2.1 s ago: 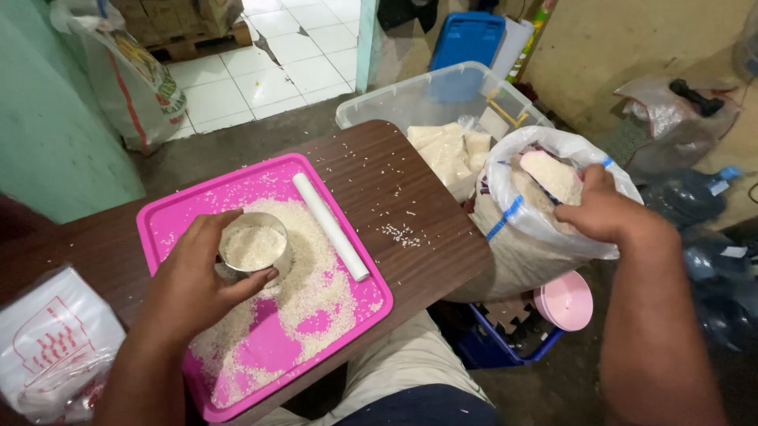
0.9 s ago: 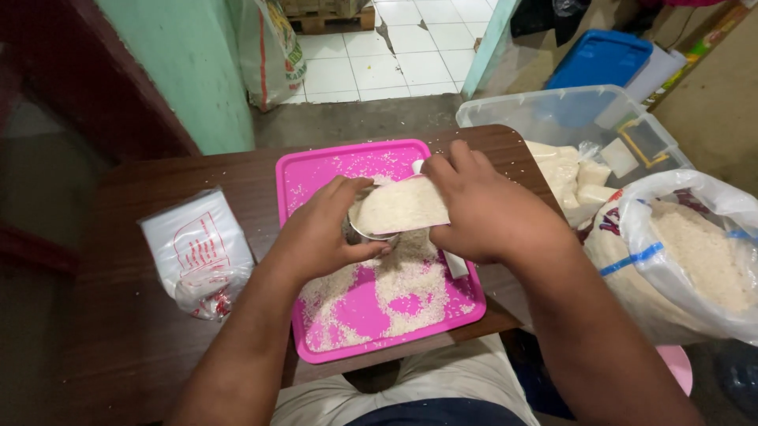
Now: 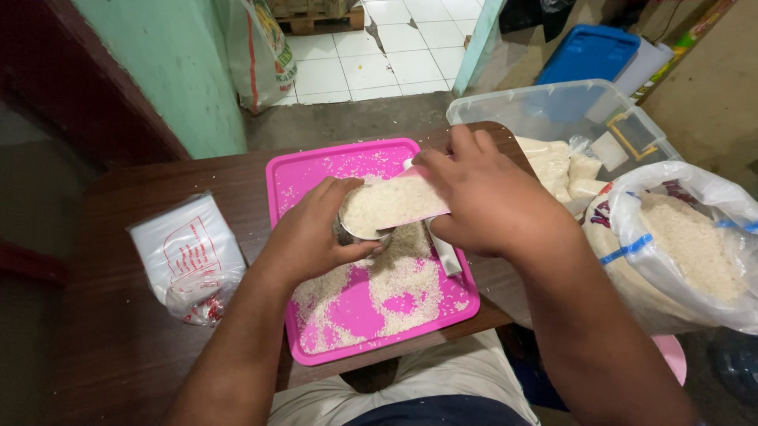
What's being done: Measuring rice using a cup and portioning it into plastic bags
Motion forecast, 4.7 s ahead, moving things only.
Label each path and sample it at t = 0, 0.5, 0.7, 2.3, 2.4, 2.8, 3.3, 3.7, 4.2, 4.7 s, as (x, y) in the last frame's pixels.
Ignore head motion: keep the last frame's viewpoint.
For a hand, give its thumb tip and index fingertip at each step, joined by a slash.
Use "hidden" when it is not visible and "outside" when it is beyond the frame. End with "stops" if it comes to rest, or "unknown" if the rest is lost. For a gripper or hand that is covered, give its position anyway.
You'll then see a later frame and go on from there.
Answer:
pink plastic scoop: (402, 201) (425, 194) (424, 196) hidden (708, 235) (672, 244) stops
white leveling pipe: (444, 248) (444, 248) (444, 248) (444, 248) (444, 248) (444, 248) (415, 176) (350, 172) (351, 190) (354, 221)
left hand: (373, 253)/(363, 182) (381, 251)/(362, 182) (378, 251)/(363, 184) (376, 255)/(359, 190) (380, 256)/(362, 193) (371, 262)/(362, 193) (378, 255)/(348, 162) (307, 169)/(299, 149) (297, 179)/(302, 184) (298, 208)/(297, 224)
right hand: (444, 222)/(424, 164) (454, 220)/(439, 161) (459, 224)/(447, 160) unknown

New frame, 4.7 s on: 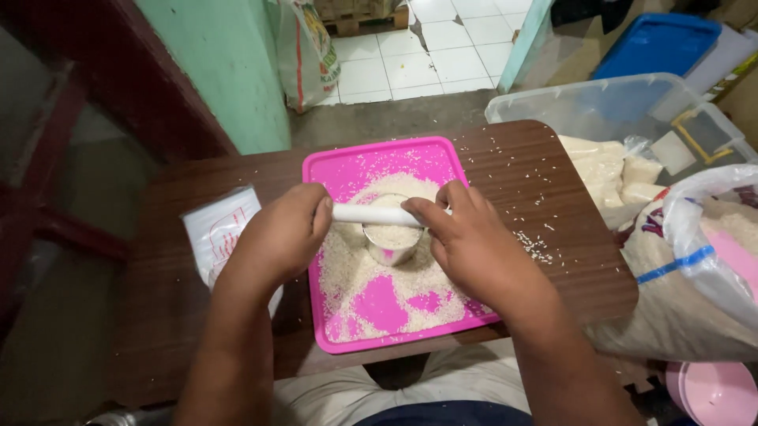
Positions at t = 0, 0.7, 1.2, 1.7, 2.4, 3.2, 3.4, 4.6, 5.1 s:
white leveling pipe: (379, 215) (388, 248) (388, 196) (431, 197) (453, 214) stops
clear plastic bag: hidden hidden hidden hidden hidden hidden hidden (134, 236) (196, 332)
left hand: (328, 201)/(327, 217) (339, 247)/(333, 250) (337, 189)/(335, 191) (252, 231)/(263, 230) (229, 281)/(232, 265) (222, 271)/(217, 265) (228, 268)/(205, 258) outside outside
right hand: (437, 240)/(412, 214) (452, 265)/(429, 239) (440, 219)/(427, 194) (467, 227)/(458, 200) (464, 231)/(475, 210) (461, 233)/(470, 216) (465, 228)/(472, 214) (485, 219)/(491, 205) (388, 325)/(395, 325)

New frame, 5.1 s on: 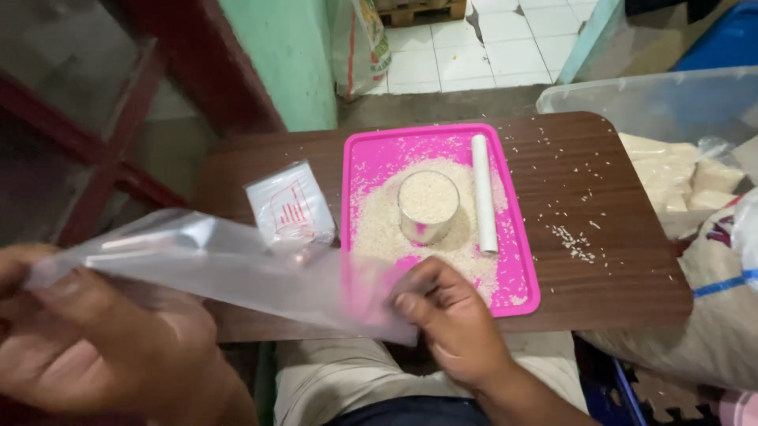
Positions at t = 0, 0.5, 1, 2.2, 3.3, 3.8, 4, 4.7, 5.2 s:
clear plastic bag: (231, 270) (413, 340) (427, 343) (464, 338) (485, 399) (450, 349) (428, 336) (436, 326) (448, 315)
left hand: (52, 270)/(77, 271) (388, 347)/(381, 269) (421, 288)/(395, 304) (440, 314)/(408, 330) (404, 357)/(398, 363) (410, 267)/(418, 270) (420, 266)/(419, 275) (415, 266)/(430, 245) (400, 250)/(413, 238)
right hand: (406, 296)/(413, 298) (449, 296)/(442, 277) (456, 291)/(458, 280) (512, 317)/(517, 330) (582, 337)/(547, 356) (482, 263)/(476, 265) (457, 277)/(438, 271) (484, 280)/(440, 226) (468, 248)/(464, 238)

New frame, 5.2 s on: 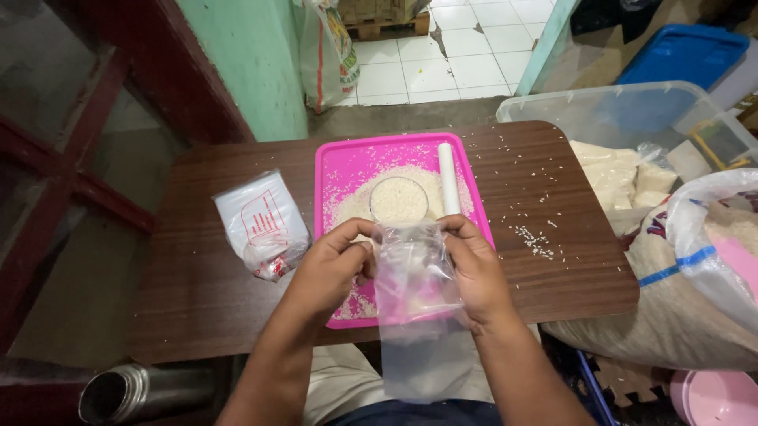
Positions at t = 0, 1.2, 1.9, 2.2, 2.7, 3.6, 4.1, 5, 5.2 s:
metal measuring cup: (398, 206) (398, 206) (398, 206) (398, 206) (398, 206) (391, 207) (393, 195) (391, 166) (392, 161)
clear plastic bag: (420, 310) (409, 283) (414, 283) (411, 284) (407, 285) (403, 285) (410, 279) (413, 265) (414, 262)
left hand: (373, 250)/(385, 237) (366, 218)/(362, 212) (375, 235)/(375, 207) (376, 230)/(369, 228) (362, 231)/(364, 225) (361, 215)/(354, 219) (368, 206)/(352, 211) (368, 195)/(357, 198) (369, 192)/(357, 194)
right hand: (438, 245)/(433, 236) (431, 212)/(431, 207) (426, 218)/(427, 215) (427, 217)/(427, 216) (428, 218)/(426, 219) (421, 217)/(422, 212) (431, 206)/(429, 205) (432, 192)/(433, 191) (430, 187)/(432, 188)

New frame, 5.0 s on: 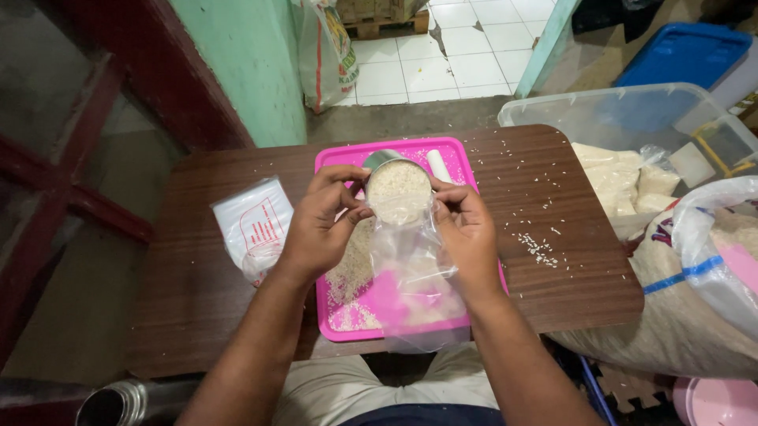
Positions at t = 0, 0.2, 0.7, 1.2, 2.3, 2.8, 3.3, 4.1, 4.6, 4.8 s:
metal measuring cup: (397, 186) (398, 182) (401, 181) (398, 180) (397, 171) (398, 163) (396, 158) (401, 145) (404, 142) (407, 148)
clear plastic bag: (417, 278) (418, 275) (416, 273) (405, 276) (403, 277) (404, 274) (402, 269) (403, 260) stops
left hand: (371, 207)/(359, 210) (372, 204)/(360, 207) (375, 204)/(363, 209) (372, 205)/(361, 210) (370, 205)/(362, 207) (373, 209)/(363, 213) (378, 210)/(368, 219) (379, 204)/(375, 209) (371, 197)/(374, 201) (376, 204)/(380, 207)
right hand: (436, 203)/(437, 202) (433, 199)/(436, 199) (438, 198)/(440, 201) (434, 203)/(438, 206) (434, 198)/(438, 203) (439, 197)/(444, 200) (441, 200)/(446, 204) (440, 186)/(444, 186) (437, 177)/(441, 178) (438, 178)/(440, 179)

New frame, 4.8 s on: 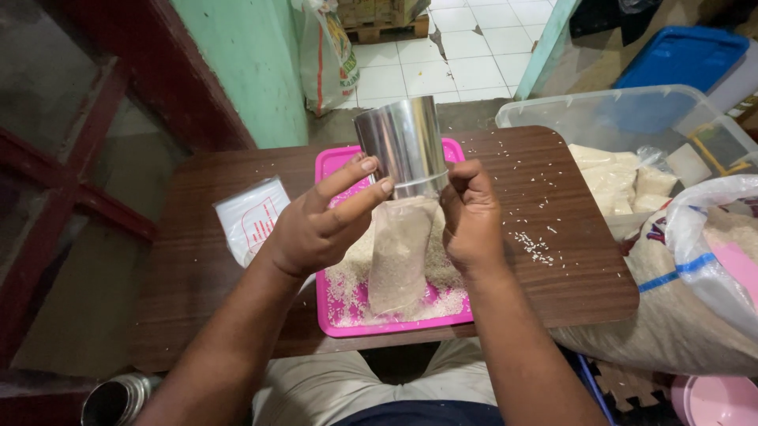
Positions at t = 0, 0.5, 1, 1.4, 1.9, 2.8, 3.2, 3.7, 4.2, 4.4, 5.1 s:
metal measuring cup: (402, 147) (398, 158) (390, 180) (389, 199) stops
clear plastic bag: (402, 256) (397, 252) (395, 259) (396, 248) (395, 213) (397, 228) (401, 234) (408, 226) (409, 256) (380, 273) (390, 230)
left hand: (373, 203)/(377, 205) (364, 189)/(354, 188) (364, 199)/(356, 200) (362, 174)/(355, 180) (340, 177)/(357, 171) (367, 173)/(375, 174) (398, 233)/(380, 184) (429, 252)/(411, 222) (436, 253)/(430, 235) (413, 232)/(425, 231) (369, 191)/(398, 165)
right hand: (434, 178)/(436, 179) (440, 181)/(444, 181) (426, 193)/(428, 190) (442, 174)/(444, 174) (473, 166)/(465, 156) (439, 184)/(440, 174) (387, 198)/(412, 183) (352, 245)/(392, 180) (336, 303)/(314, 305) (343, 363)/(343, 353) (423, 254)/(425, 241)

